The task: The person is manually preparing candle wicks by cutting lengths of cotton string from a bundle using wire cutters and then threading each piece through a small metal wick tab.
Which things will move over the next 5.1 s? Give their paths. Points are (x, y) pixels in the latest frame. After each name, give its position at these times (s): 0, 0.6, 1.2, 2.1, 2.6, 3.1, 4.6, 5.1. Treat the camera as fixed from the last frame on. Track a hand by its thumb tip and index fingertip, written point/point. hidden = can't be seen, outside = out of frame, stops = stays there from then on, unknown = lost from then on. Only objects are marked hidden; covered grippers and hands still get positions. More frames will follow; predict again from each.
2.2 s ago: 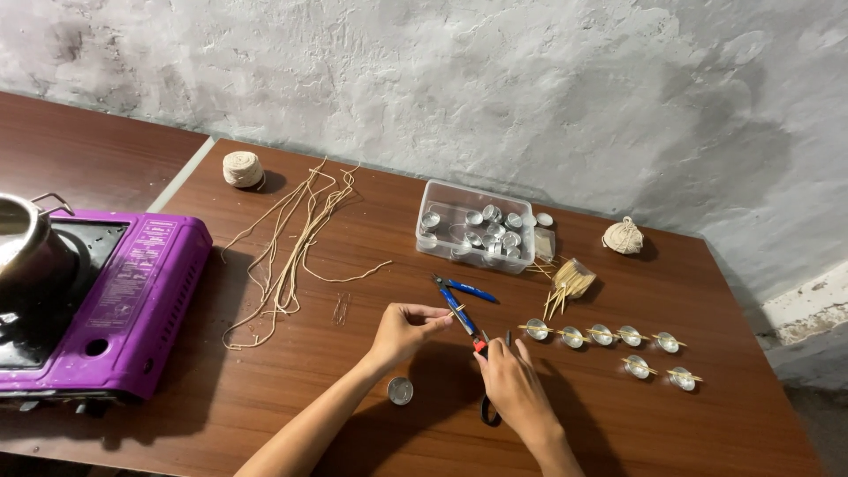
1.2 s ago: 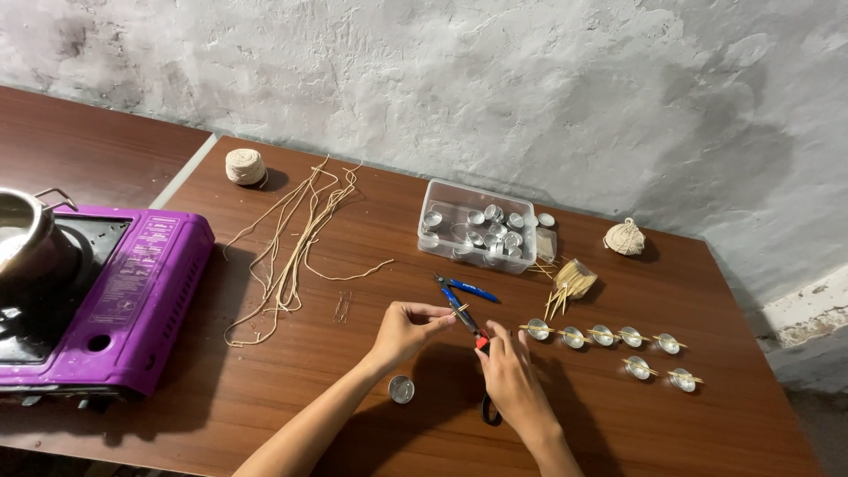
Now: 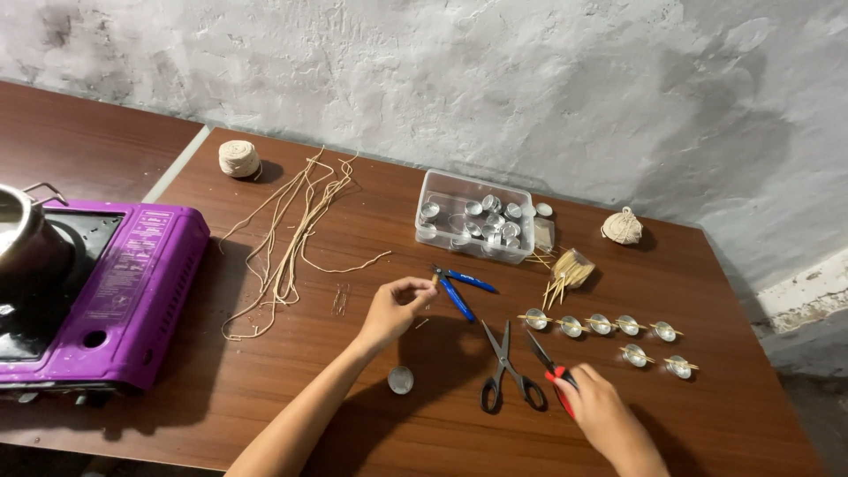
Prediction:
red and black needle-nose pliers: (558, 375) (577, 392) stops
wooden toothpick wick holder: (435, 280) (427, 297) (431, 296) (454, 306) (454, 307) (458, 312) (457, 316) (454, 319)
left hand: (435, 292)/(436, 291) (423, 288)/(414, 290) (427, 290)/(423, 287) (446, 303)/(442, 297) (447, 305)/(444, 299) (455, 309)/(451, 305) (459, 314)/(454, 308) (452, 321)/(450, 316)
right hand: (557, 383)/(558, 380) (578, 392)/(585, 391) (423, 330)/(423, 320) (467, 308)/(467, 300) (462, 308)/(462, 304) (456, 314)/(460, 304) (456, 314)/(452, 312) (457, 316)/(452, 315)

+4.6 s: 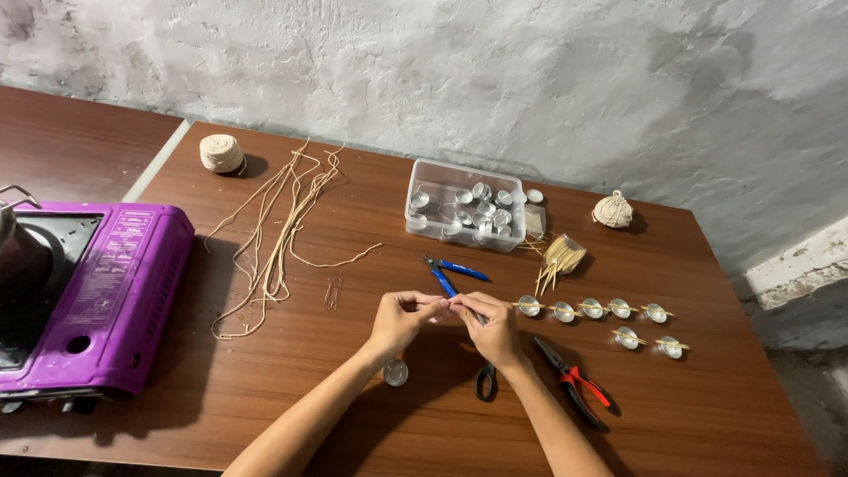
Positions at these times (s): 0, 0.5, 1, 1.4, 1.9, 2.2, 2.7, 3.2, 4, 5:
wooden toothpick wick holder: (450, 305) (448, 308) (446, 310) (446, 311) (419, 330) (399, 352) (394, 366) (394, 369) (397, 371) (403, 366)
left hand: (452, 303)/(447, 297) (446, 310)/(444, 305) (442, 310)/(441, 313) (444, 311)/(444, 313) (412, 335)/(410, 336) (395, 355)/(395, 355) (387, 369)/(388, 369) (383, 373)/(384, 369) (383, 377)/(381, 371) (386, 397)/(372, 370)
right hand: (449, 302)/(446, 301) (451, 305)/(445, 304) (445, 311)/(442, 305) (448, 309)/(443, 308) (426, 332)/(422, 329) (407, 350)/(402, 350) (403, 365)/(397, 364) (407, 369)/(397, 364) (411, 372)/(404, 367) (403, 384)/(408, 361)

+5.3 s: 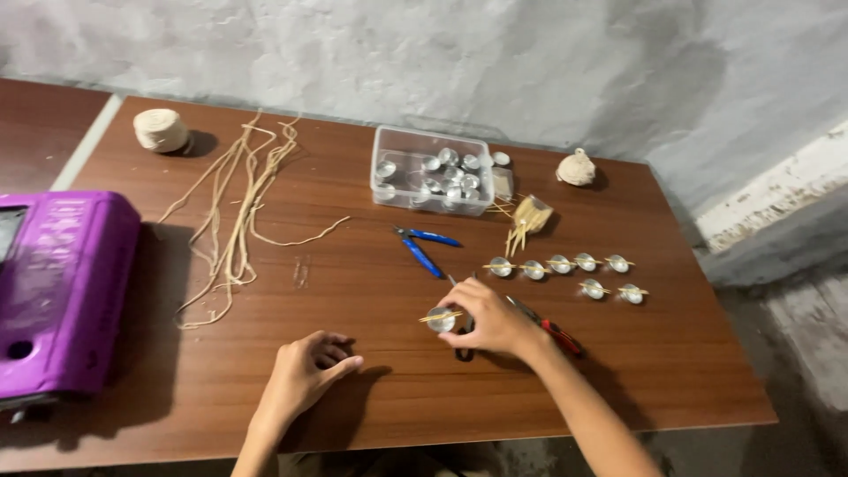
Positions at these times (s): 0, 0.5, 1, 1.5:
aluminium tealight cup: (441, 319) (565, 297) stops
wooden toothpick wick holder: (440, 317) (565, 294) stops
short cotton wick piece: (441, 319) (565, 297) stops
left hand: (361, 363)/(350, 345) (369, 345)/(360, 337) stops
right hand: (442, 336)/(440, 313) (565, 311)/(563, 290) stops

